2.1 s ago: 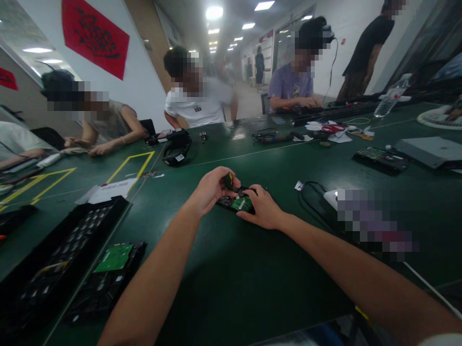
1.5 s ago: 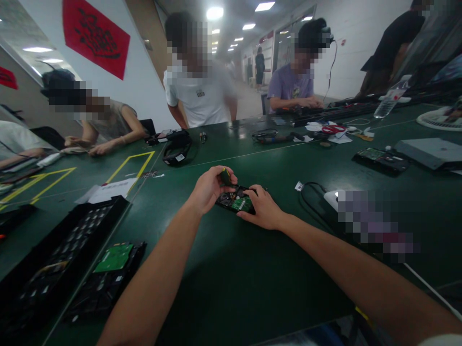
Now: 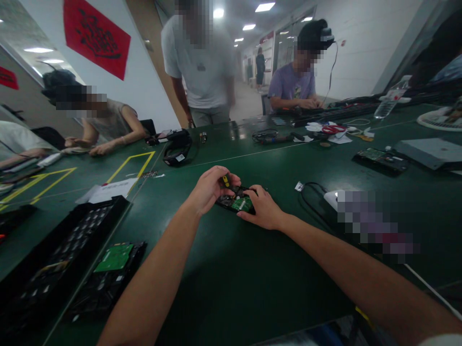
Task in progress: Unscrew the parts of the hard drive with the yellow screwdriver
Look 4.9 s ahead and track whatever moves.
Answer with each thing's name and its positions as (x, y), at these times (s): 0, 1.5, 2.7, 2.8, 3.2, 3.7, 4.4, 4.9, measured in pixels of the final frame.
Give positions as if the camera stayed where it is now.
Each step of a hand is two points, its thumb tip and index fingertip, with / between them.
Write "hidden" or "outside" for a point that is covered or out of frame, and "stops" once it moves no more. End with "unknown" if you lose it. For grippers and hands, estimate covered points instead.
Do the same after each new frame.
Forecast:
yellow and black screwdriver: (226, 182) (223, 180) (218, 182) (213, 178) (203, 189) (194, 198) stops
left hand: (229, 170)/(230, 173) (225, 167)/(228, 171) (226, 168)/(225, 173) (228, 175)/(225, 179) (221, 200)/(218, 203) (216, 204)/(223, 194) (216, 209)/(226, 197) (216, 205)/(227, 188)
right hand: (240, 213)/(243, 194) (240, 214)/(243, 194) (266, 188)/(264, 182) (270, 188)/(267, 185) (267, 188)/(266, 190) stops

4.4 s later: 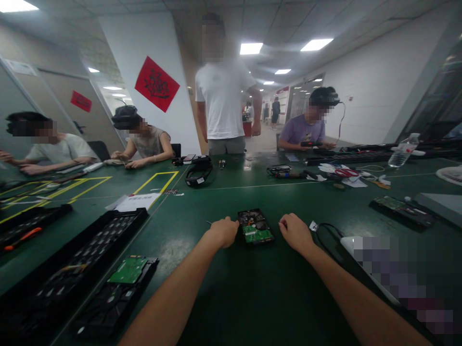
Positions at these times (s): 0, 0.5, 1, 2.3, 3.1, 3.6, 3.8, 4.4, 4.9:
yellow and black screwdriver: (211, 223) (211, 223) (214, 223) hidden (245, 219) (245, 217) (246, 217) (236, 197) (240, 202)
left hand: (229, 236)/(238, 225) (229, 231)/(241, 216) (233, 233)/(242, 219) (242, 237)/(246, 223) (243, 224)/(246, 222) (244, 224)/(247, 222) (245, 223)/(249, 221) (247, 202)/(245, 195) (250, 207)/(249, 200)
right hand: (281, 222)/(281, 225) (282, 221)/(281, 224) (266, 226)/(265, 228) (266, 226)/(262, 227) (279, 224)/(276, 225) (273, 225)/(273, 221) (269, 225)/(270, 223) (261, 227)/(271, 224) (262, 228)/(271, 224)

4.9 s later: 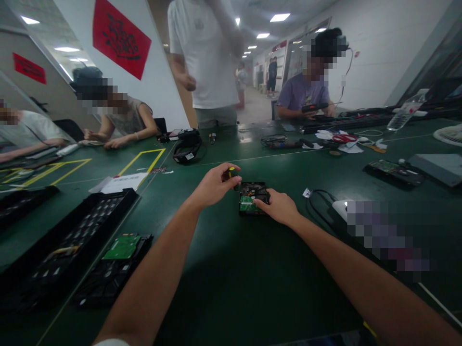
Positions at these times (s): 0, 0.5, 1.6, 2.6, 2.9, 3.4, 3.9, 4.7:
yellow and black screwdriver: (230, 174) (229, 174) (239, 185) (237, 182) stops
left hand: (241, 179)/(240, 171) (241, 180)/(241, 172) (248, 175)/(248, 180) (239, 170)/(242, 173) (244, 168)/(245, 175) (244, 171)/(248, 176) (241, 170)/(246, 174) (241, 169)/(244, 174)

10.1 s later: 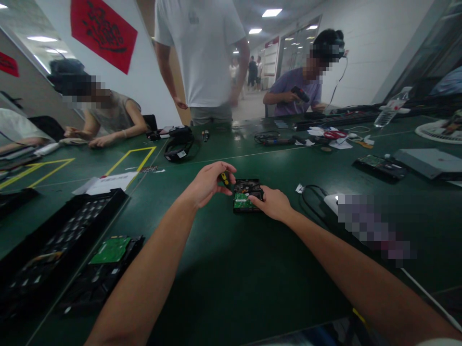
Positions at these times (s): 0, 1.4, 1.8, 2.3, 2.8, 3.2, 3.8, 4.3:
yellow and black screwdriver: (225, 180) (232, 180) stops
left hand: (229, 167)/(236, 170) (236, 171)/(240, 177) (241, 173)/(242, 175) (237, 169)/(240, 175) (237, 170)/(236, 173) (240, 170)/(241, 172) (239, 172)/(244, 176) (236, 172)/(240, 176)

